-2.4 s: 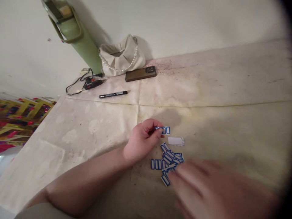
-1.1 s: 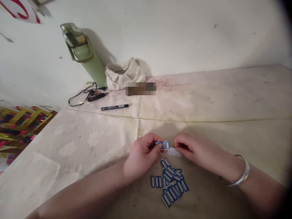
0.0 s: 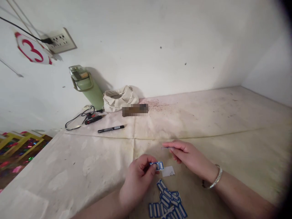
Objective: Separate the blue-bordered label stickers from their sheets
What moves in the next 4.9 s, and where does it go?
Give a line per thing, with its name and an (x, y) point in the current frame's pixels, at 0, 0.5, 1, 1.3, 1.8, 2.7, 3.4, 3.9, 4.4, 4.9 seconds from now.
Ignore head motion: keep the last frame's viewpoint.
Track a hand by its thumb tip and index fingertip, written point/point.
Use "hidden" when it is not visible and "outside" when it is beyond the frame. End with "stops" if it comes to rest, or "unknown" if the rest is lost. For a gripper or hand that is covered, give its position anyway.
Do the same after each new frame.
stack of blue-bordered label strips: (157, 165) (157, 165) (154, 164) (155, 164) (157, 162) (154, 156) stops
blue-bordered label strip: (166, 147) (166, 147) (159, 162) (159, 161) hidden hidden hidden hidden hidden hidden
left hand: (156, 165)/(158, 167) (156, 164)/(158, 166) (157, 163)/(158, 166) (154, 162)/(162, 161) (156, 165)/(162, 154) (146, 158)/(150, 158) (148, 157)/(152, 156) (150, 157)/(154, 155) stops
right hand: (172, 149)/(163, 147) (169, 147)/(170, 150) (161, 164)/(165, 168) (160, 163)/(165, 169) (159, 165)/(160, 165) (161, 159)/(156, 155) (162, 155)/(162, 157) (160, 155)/(155, 144) (159, 161)/(151, 148) (159, 157)/(158, 160)

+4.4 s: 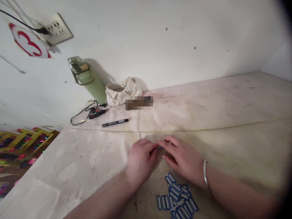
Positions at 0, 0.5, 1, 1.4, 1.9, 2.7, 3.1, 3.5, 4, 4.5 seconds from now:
stack of blue-bordered label strips: (160, 147) (161, 148) (162, 148) (161, 147) (163, 149) (161, 147) (157, 143) (161, 147) (164, 154) (164, 154)
blue-bordered label strip: (175, 166) (175, 166) (175, 166) (176, 165) (176, 160) (173, 143) (171, 147) (166, 153) hidden hidden
left hand: (156, 150)/(160, 148) (156, 150)/(161, 148) (155, 149)/(156, 150) (154, 149)/(156, 150) (158, 151)/(158, 153) (157, 149)/(157, 151) (154, 146)/(154, 147) (157, 150)/(158, 150) (162, 155)/(164, 156) (162, 157)/(164, 157)
right hand: (166, 154)/(157, 141) (166, 149)/(165, 153) (173, 150)/(170, 150) (183, 166)/(179, 164) (178, 161)/(180, 163) (174, 144)/(172, 137) (173, 150)/(175, 151) (172, 153)/(173, 156) (173, 157)/(173, 161) (172, 157)/(172, 160)

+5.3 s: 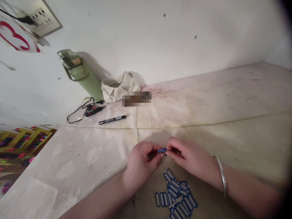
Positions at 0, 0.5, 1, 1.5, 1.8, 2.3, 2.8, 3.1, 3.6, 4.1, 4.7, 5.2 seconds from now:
blue-bordered label strip: hidden hidden hidden hidden hidden (165, 163) (165, 153) (164, 153) hidden hidden hidden hidden
left hand: (160, 154)/(162, 152) (158, 152)/(160, 152) (155, 152)/(158, 152) (152, 151)/(155, 150) (152, 150)/(155, 149) (154, 151)/(157, 151) (160, 155)/(161, 155) (160, 156)/(162, 155) (160, 153)/(165, 151) (160, 154)/(163, 154) (159, 155)/(160, 154) (157, 153)/(159, 154)
right hand: (169, 152)/(171, 155) (168, 153)/(165, 149) (174, 148)/(162, 144) (172, 173)/(170, 170) (178, 191)/(172, 185) (169, 159)/(172, 160) (170, 147)/(168, 149) (170, 149)/(169, 151) (168, 148)/(166, 149) (166, 151)/(162, 148) (166, 154)/(165, 154) (167, 155)/(163, 150)

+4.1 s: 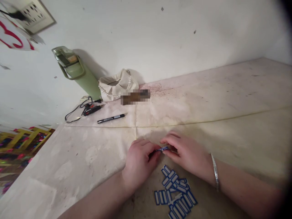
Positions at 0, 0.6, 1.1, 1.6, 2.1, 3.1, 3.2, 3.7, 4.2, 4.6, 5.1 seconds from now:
stack of blue-bordered label strips: (163, 149) (162, 151) (163, 148) (155, 142) (156, 142) (157, 143) (157, 143) (157, 143) (157, 143) (157, 143) (154, 140)
small bunch of blue-bordered label strips: hidden hidden hidden (169, 173) (167, 173) (167, 170) (167, 170) (165, 175) (163, 153) (168, 147) hidden
left hand: (159, 152)/(162, 152) (158, 153)/(159, 153) (156, 151)/(158, 152) (151, 146)/(153, 145) (151, 147)/(153, 146) (151, 147)/(153, 146) (152, 147)/(154, 145) (152, 147)/(153, 145) (153, 148)/(154, 147) (152, 147)/(154, 146) (151, 145)/(152, 145)
right hand: (165, 149)/(161, 146) (165, 152)/(164, 152) (166, 154)/(162, 148) (169, 158)/(166, 154) (173, 187)/(171, 176) (172, 177)/(173, 174) (171, 174)/(174, 175) (176, 185)/(171, 176) (168, 158)/(165, 160) (172, 149)/(168, 149) unknown

